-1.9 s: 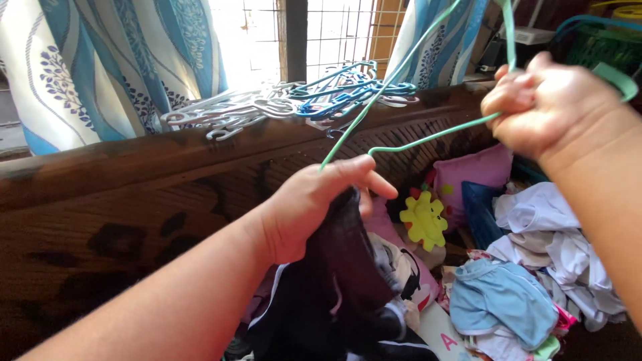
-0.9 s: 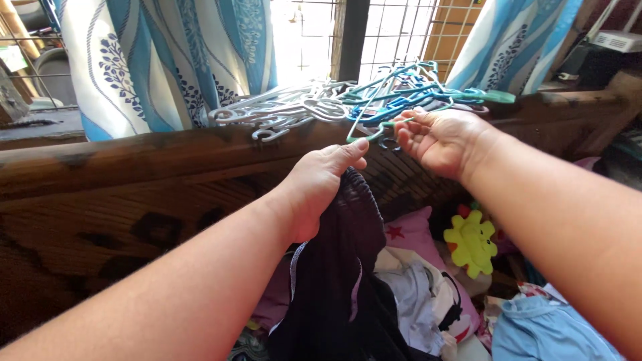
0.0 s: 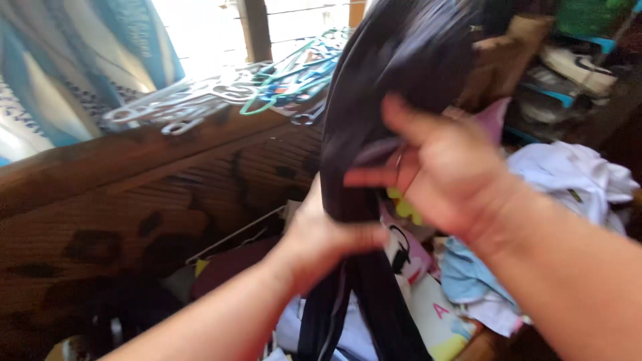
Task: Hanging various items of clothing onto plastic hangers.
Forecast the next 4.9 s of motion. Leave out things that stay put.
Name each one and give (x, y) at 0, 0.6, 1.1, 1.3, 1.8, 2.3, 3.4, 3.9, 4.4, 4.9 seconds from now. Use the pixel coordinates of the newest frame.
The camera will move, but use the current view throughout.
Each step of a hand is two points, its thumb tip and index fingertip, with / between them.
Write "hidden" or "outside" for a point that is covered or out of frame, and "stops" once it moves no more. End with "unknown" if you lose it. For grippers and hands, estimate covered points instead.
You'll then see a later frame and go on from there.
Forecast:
black track pants: (366, 140) (456, 166) (554, 167) (522, 209) (528, 295) (548, 237) (555, 169) stops
grey shorts with black waistband: hidden (428, 331) (428, 331) (428, 331) (428, 331) (428, 331) (352, 290) (463, 314) (450, 357) (536, 160)
lavender shirt: hidden hidden hidden hidden hidden hidden hidden (331, 298) (331, 298) (343, 309)
left hand: (383, 237)/(361, 169) (390, 160)/(392, 156) (578, 98)/(579, 96) (552, 131)/(571, 131) (520, 279)/(562, 308) (527, 179)/(526, 188) (322, 326)/(324, 325) (426, 333)/(442, 332) (307, 312)/(303, 304) (325, 280)/(321, 282)
right hand: (389, 106)/(363, 103) outside (507, 238)/(488, 220) (575, 235)/(546, 234) (635, 311)/(611, 292) outside (433, 334)/(421, 330) (430, 359)/(433, 308) (468, 302)/(484, 322) (622, 156)/(606, 166)

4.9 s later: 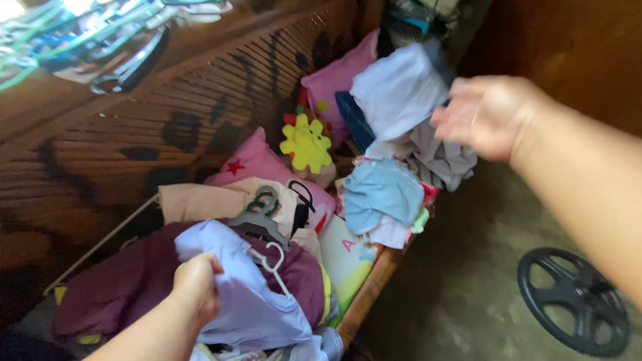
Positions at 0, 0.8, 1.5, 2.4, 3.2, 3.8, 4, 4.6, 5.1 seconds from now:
grey shorts with black waistband: (399, 90) (357, 128) stops
lavender shirt: (246, 291) (368, 220) (327, 194) (387, 164) (341, 220) (450, 72) stops
white plastic hanger: (266, 266) (318, 130) (327, 107) (422, 1) (502, 275) (437, 74) (327, 36) outside outside
left hand: (224, 265)/(221, 268) (270, 142)/(224, 117) (204, 137)/(210, 138) (392, 183)/(391, 150) (352, 158)/(357, 167) (422, 161)/(383, 117) (314, 137)/(267, 92) outside outside
right hand: (464, 75)/(454, 87) (317, 116)/(325, 124) (353, 124)/(352, 136) (410, 57)/(407, 71) (473, 242)/(479, 249) (442, 63)/(417, 69) (339, 33)/(314, 43) (79, 107)/(70, 146) (184, 172)/(176, 196)

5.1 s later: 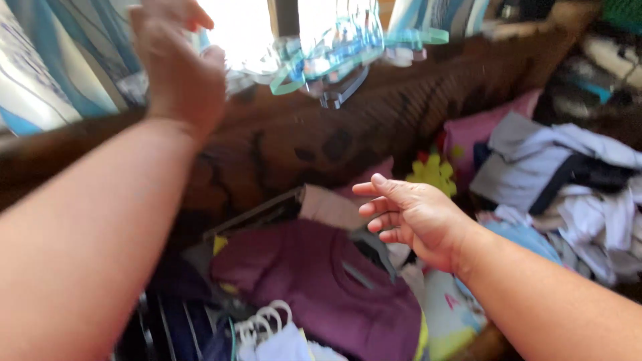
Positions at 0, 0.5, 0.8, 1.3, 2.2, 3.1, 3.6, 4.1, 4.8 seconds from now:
maroon shirt: (321, 286) (321, 286) (400, 288) (424, 299) (434, 167) outside (514, 267) hidden hidden
grey plastic hanger: (369, 253) (369, 253) (388, 248) (403, 287) outside (528, 146) (402, 149) (435, 244) (375, 220)
dark grey plastic hanger: (397, 235) (397, 235) (397, 235) (404, 284) hidden (602, 84) (524, 171) (474, 22) (365, 32)
yellow shirt: (421, 336) (421, 336) (421, 336) (262, 255) (379, 282) (614, 250) (557, 273) (461, 293) (354, 228)
left hand: (216, 69)/(206, 42) (329, 249)/(323, 227) (343, 242)/(346, 217) (362, 297)/(340, 276) outside (417, 140)/(379, 116) (329, 140)/(313, 139) (363, 228)/(366, 205) (340, 227)/(335, 218)
right hand: (379, 179)/(358, 195) (461, 306)/(446, 307) outside/(486, 353) (474, 344)/(460, 336) (582, 14)/(574, 24) (566, 105)/(573, 148) (557, 224)/(527, 227) outside/(480, 14) (394, 151)/(370, 140)

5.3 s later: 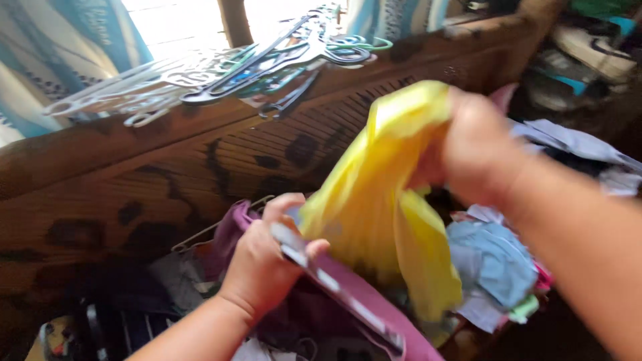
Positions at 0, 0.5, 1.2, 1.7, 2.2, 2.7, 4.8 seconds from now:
maroon shirt: (331, 311) (365, 335) (315, 279) (309, 314) (307, 321) (320, 308) (329, 263)
grey plastic hanger: (316, 273) (388, 269) (175, 207) (197, 238) (248, 236) (257, 241) (250, 155)
yellow shirt: (381, 196) (315, 165) (238, 129) (260, 167) hidden hidden hidden
left hand: (324, 248)/(306, 213) (370, 255)/(364, 244) (152, 210)/(129, 167) (170, 253)/(159, 224) (224, 247)/(217, 234) (229, 262)/(223, 251) (218, 222)/(190, 183)

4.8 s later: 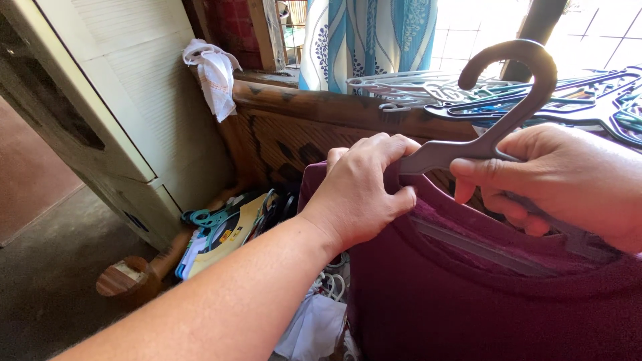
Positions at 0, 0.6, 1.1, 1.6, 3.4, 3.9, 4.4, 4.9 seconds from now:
maroon shirt: (471, 301) (473, 303) (474, 303) (478, 306) (483, 302) (486, 303) (486, 303) (476, 310)
grey plastic hanger: (476, 165) (475, 167) (477, 168) (477, 168) hidden (564, 153) (558, 153) (516, 142)
left hand: (414, 195)/(418, 157) (411, 198)/(418, 160) (412, 197)/(418, 159) (413, 200)/(419, 161) (337, 180)/(359, 175) (341, 179)/(351, 183) (336, 177)/(358, 176) (377, 187)/(388, 192)

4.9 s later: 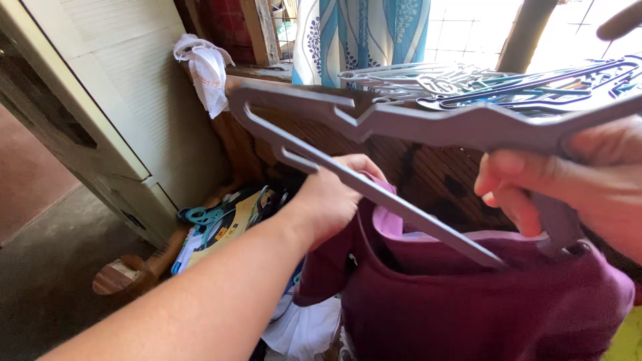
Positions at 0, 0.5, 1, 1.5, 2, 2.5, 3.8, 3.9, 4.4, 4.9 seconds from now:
maroon shirt: (471, 306) (409, 302) (413, 307) (414, 309) (420, 315) (391, 309) (367, 270) (360, 263) (402, 213) (421, 153)
grey plastic hanger: (512, 138) (527, 60) (540, 54) (565, 39) (506, 55) (610, 120) (494, 72) stops
left hand: (373, 184)/(384, 189) (396, 210)/(413, 213) (419, 245)/(455, 207) (426, 252)/(459, 238) (416, 230)/(431, 238) (421, 236)/(441, 243) (369, 209)/(383, 214) (365, 191)/(377, 197) (387, 98)/(403, 88) (338, 26)/(404, 48)
right hand: (501, 157)/(497, 175) (538, 81)/(509, 124) (540, 79)/(509, 118) (597, 71)/(530, 120) (487, 159)/(478, 157) (569, 151)/(554, 160) (475, 190)/(466, 183) (420, 228)/(414, 210) (415, 202)/(410, 201) (445, 60)/(426, 74)

